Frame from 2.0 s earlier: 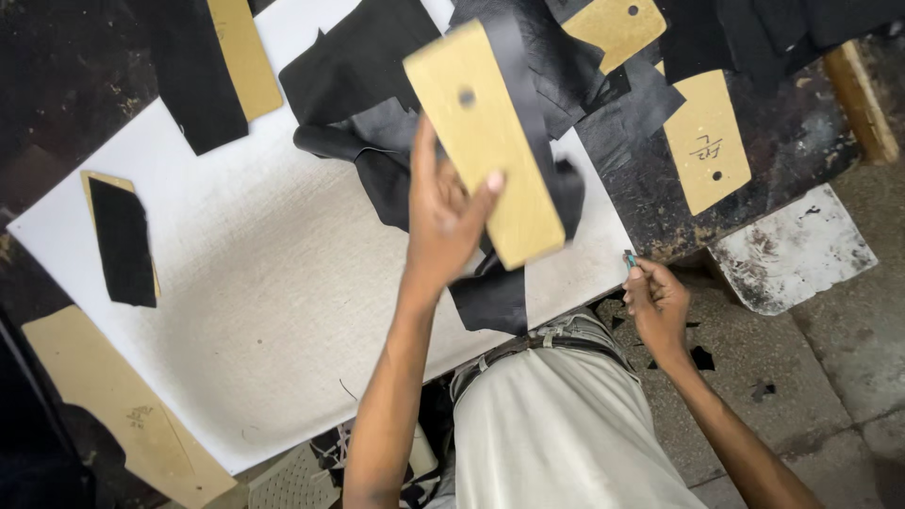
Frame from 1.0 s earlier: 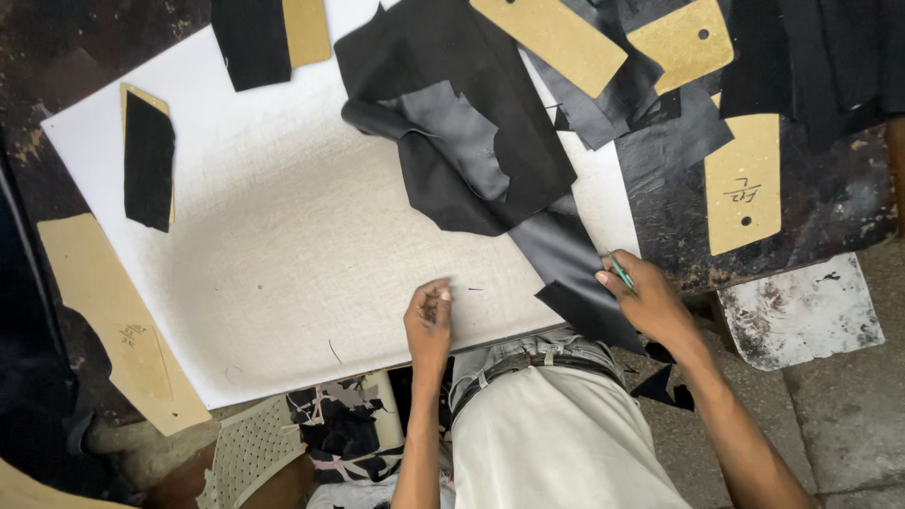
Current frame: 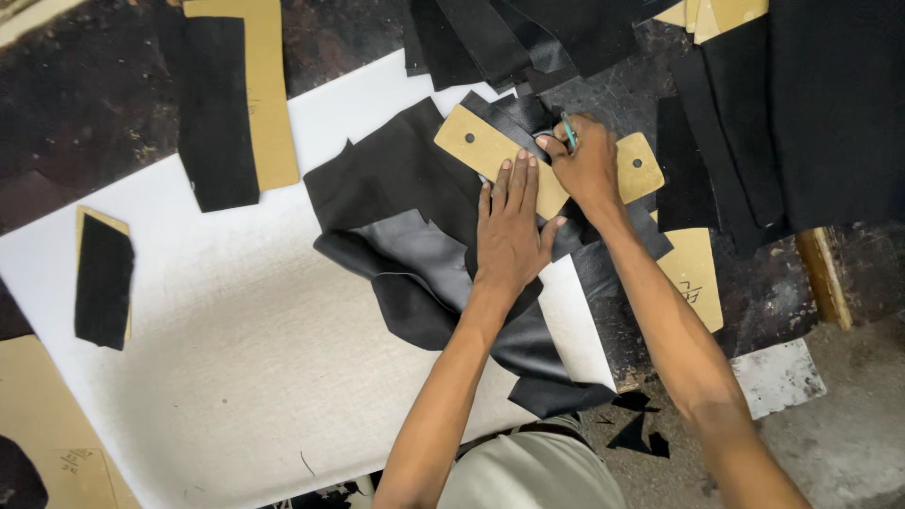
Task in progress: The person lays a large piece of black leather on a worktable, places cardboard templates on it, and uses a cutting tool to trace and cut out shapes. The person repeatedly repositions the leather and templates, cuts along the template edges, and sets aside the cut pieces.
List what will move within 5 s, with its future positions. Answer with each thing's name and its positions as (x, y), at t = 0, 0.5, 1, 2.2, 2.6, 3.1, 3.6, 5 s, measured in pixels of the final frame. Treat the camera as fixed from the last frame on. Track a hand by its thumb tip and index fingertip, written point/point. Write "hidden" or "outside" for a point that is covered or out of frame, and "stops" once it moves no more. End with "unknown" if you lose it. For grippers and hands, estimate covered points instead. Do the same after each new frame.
rectangular cardboard template: (498, 158) (529, 145) (529, 155) (518, 185) stops
teal cutting knife: (568, 131) (648, 123) (640, 179) (609, 348) (545, 305) (546, 385) (375, 360) hidden
large black leather piece: (417, 233) (417, 233) (417, 233) (423, 230) (218, 294) (328, 354) (266, 388) (250, 461)
stack of small black leather pieces: (534, 141) (545, 154) (564, 174) (554, 195) stops
left hand: (565, 215)/(530, 155) (572, 212)/(549, 150) (571, 196)/(573, 143) (403, 256)/(397, 265) (72, 355)/(106, 363) (280, 424)/(279, 413) (278, 466)/(277, 437) (156, 458)/(176, 428)
right hand: (546, 133)/(565, 135) (601, 106)/(612, 126) (613, 140)/(621, 151) (588, 353)/(601, 335) (511, 311)/(526, 305) (520, 404)/(533, 389) (359, 380)/(357, 346) (489, 398)/(523, 368)

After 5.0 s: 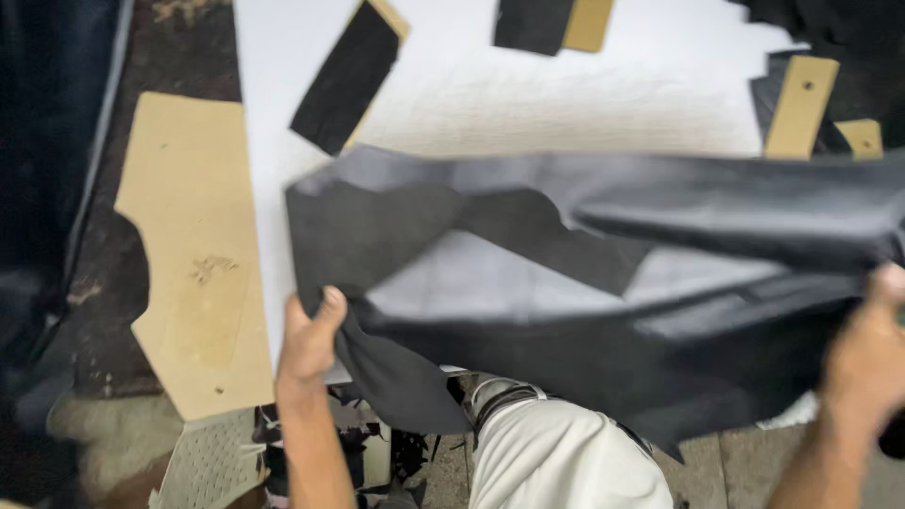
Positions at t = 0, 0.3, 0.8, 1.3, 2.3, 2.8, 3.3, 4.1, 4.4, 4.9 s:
teal cutting knife: hidden (770, 298) (726, 270) (724, 283) (822, 138) (747, 270) (697, 276) (695, 314) (696, 318) (716, 256)
large black leather piece: (566, 283) (523, 257) (519, 249) (534, 293) (522, 208) (515, 212) (521, 217) (522, 239) (516, 256) (501, 237)
left hand: (332, 297)/(333, 281) (280, 247)/(273, 226) (295, 269)/(290, 269) (316, 380)/(291, 368) (202, 272)/(155, 252) (346, 333)/(315, 332) (320, 335)/(327, 346) (309, 350)/(306, 356) (308, 349)/(298, 355) (292, 333)/(263, 345)
right hand: (845, 264)/(877, 246) (752, 287)/(751, 277) (699, 257)/(716, 269) (697, 283)/(713, 286) (805, 74)/(835, 45) (710, 260)/(714, 263) (671, 270)/(686, 291) (664, 311)/(675, 324) (676, 299)/(684, 331) (685, 245)/(694, 267)

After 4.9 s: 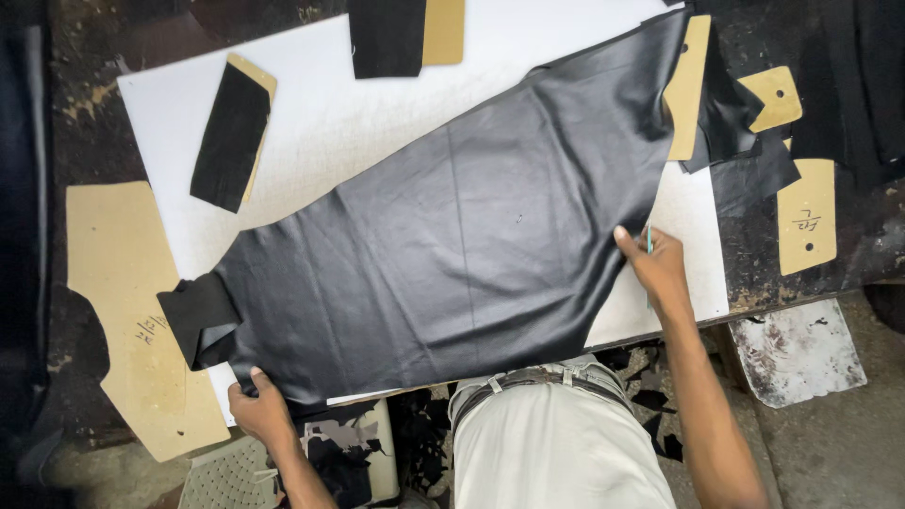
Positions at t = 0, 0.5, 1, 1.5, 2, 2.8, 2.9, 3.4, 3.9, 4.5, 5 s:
teal cutting knife: (649, 238) (661, 125) (743, 160) (701, 278) (722, 259) (689, 375) (652, 336) (597, 226) (603, 246) (610, 271) (476, 338)
large black leather piece: (452, 247) (444, 246) (458, 260) (416, 315) (435, 306) (452, 294) (441, 294) stops
large notched cardboard template: (139, 311) (139, 311) (139, 311) (139, 311) (139, 311) (139, 311) (139, 311) (139, 311) (114, 298) (75, 316) (89, 371)
left hand: (256, 369)/(236, 383) (257, 361)/(238, 371) (182, 385)/(193, 389) (153, 409)/(151, 407) (424, 281)/(380, 262) (555, 282)/(532, 247) (473, 300)/(442, 275) (346, 380)/(322, 366) (122, 410)/(103, 418) (68, 456)/(53, 446) unknown
right hand: (616, 231)/(630, 253) (621, 87)/(639, 86) (697, 157)/(735, 134) (685, 235)/(692, 259) (703, 224)/(710, 228) (659, 352)/(651, 355) (606, 344)/(618, 343) (563, 242)/(577, 241) (557, 244)/(565, 245) (576, 275)/(583, 276) (483, 330)/(459, 311)

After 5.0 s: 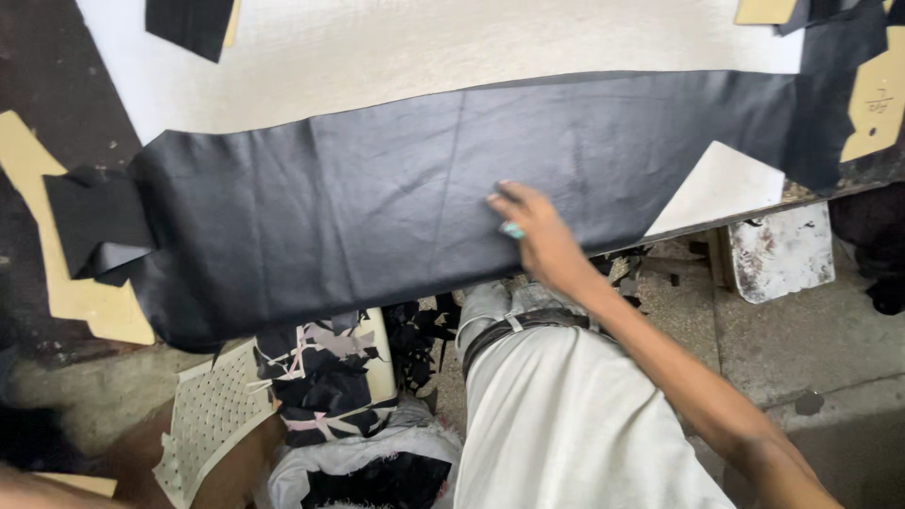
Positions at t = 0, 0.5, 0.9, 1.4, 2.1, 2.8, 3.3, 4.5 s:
teal cutting knife: (512, 230) (615, 143) (613, 171) (644, 205) (655, 222) (833, 231) (732, 173) (714, 191)
large notched cardboard template: (35, 266) (72, 338) (196, 309) (330, 215) (502, 196) (648, 150) (529, 162) (516, 162)
right hand: (520, 222)/(494, 200) (609, 146)/(613, 98) (632, 174)/(599, 140) (645, 209)/(619, 177) (626, 215)/(619, 208) (787, 203)/(792, 193) (696, 169)/(701, 161) (671, 195)/(679, 170)

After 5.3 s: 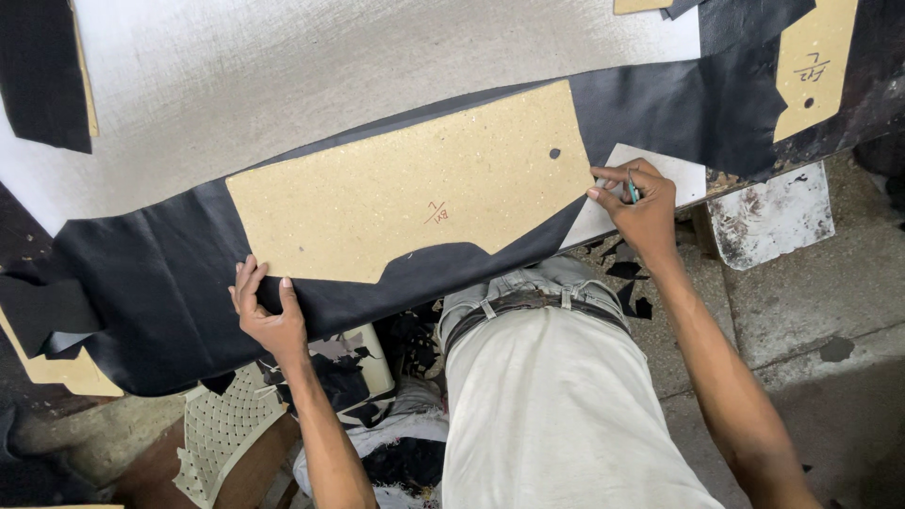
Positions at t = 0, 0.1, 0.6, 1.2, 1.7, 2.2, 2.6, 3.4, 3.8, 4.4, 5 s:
teal cutting knife: (632, 191) (633, 189) (644, 182) (367, 161) (300, 167) (265, 37) (330, 149) (753, 48) (632, 229) (638, 254) (436, 242)
large notched cardboard template: (417, 184) (417, 183) (425, 179) (425, 185) (425, 185) (425, 185) (425, 185) (425, 185) (425, 185) (425, 185) (469, 206)
thin black leather strip: hidden hidden hidden hidden hidden hidden hidden hidden (364, 118) (383, 129) (226, 178)
left hand: (285, 282)/(269, 266) (286, 281)/(271, 265) (290, 277)/(276, 264) (411, 211)/(319, 181) (429, 207)/(387, 189) (437, 211)/(347, 179) (435, 211)/(370, 187) (412, 225)/(308, 194) (394, 121)/(374, 110) (365, 136)/(372, 133) (187, 195)/(179, 187)
right hand: (589, 194)/(592, 171) (590, 191)/(593, 171) (596, 188)/(600, 172) (379, 171)/(372, 157) (336, 235)/(315, 235) (281, 31)/(267, 28) (290, 161)/(257, 146) (670, 69)/(642, 45) (626, 201)/(610, 188) (640, 242)/(618, 230) (436, 262)/(430, 237)

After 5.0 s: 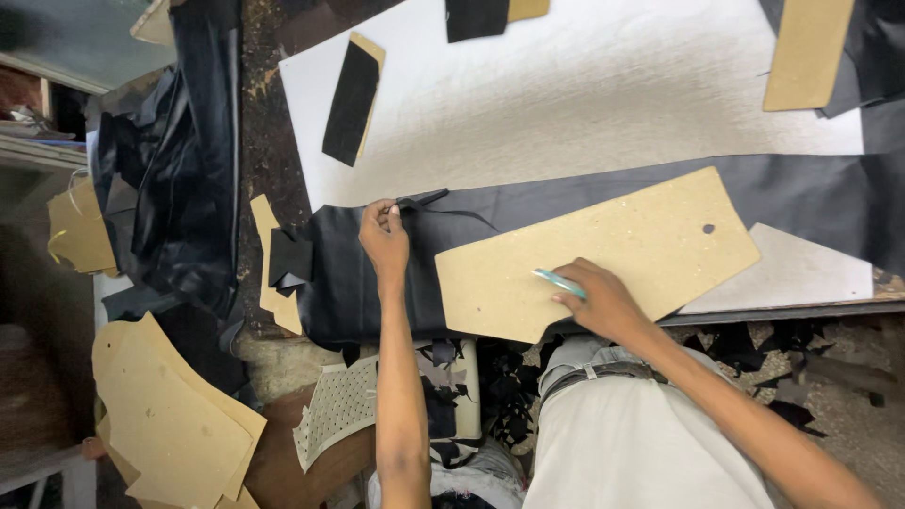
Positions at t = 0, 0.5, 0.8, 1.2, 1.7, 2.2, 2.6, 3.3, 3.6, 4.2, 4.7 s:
teal cutting knife: (560, 283) (482, 275) (483, 274) (586, 252) (826, 251) (803, 262) (798, 272) (809, 276) (799, 277) (806, 279) (821, 276)
large notched cardboard template: (597, 257) (603, 260) (598, 262) (607, 265) (612, 267) (585, 234) (585, 232) (572, 241) (570, 239) (579, 239) (590, 238)
thin black leather strip: (421, 202) (357, 182) (220, 198) hidden hidden hidden hidden hidden hidden hidden hidden
left hand: (395, 208)/(393, 202) (319, 175)/(318, 168) (221, 199)/(221, 194) (437, 373)/(442, 350) (467, 333)/(457, 311) (432, 277)/(430, 261) (434, 277)/(433, 273) stops
right hand: (555, 299)/(556, 278) (500, 278)/(483, 260) (498, 276)/(482, 256) (583, 258)/(583, 240) (792, 259)/(818, 243) (767, 262)/(775, 252) (764, 279)/(774, 254) (755, 280)/(764, 255) (746, 279)/(754, 256) (752, 284)/(758, 268) (762, 281)/(774, 261)

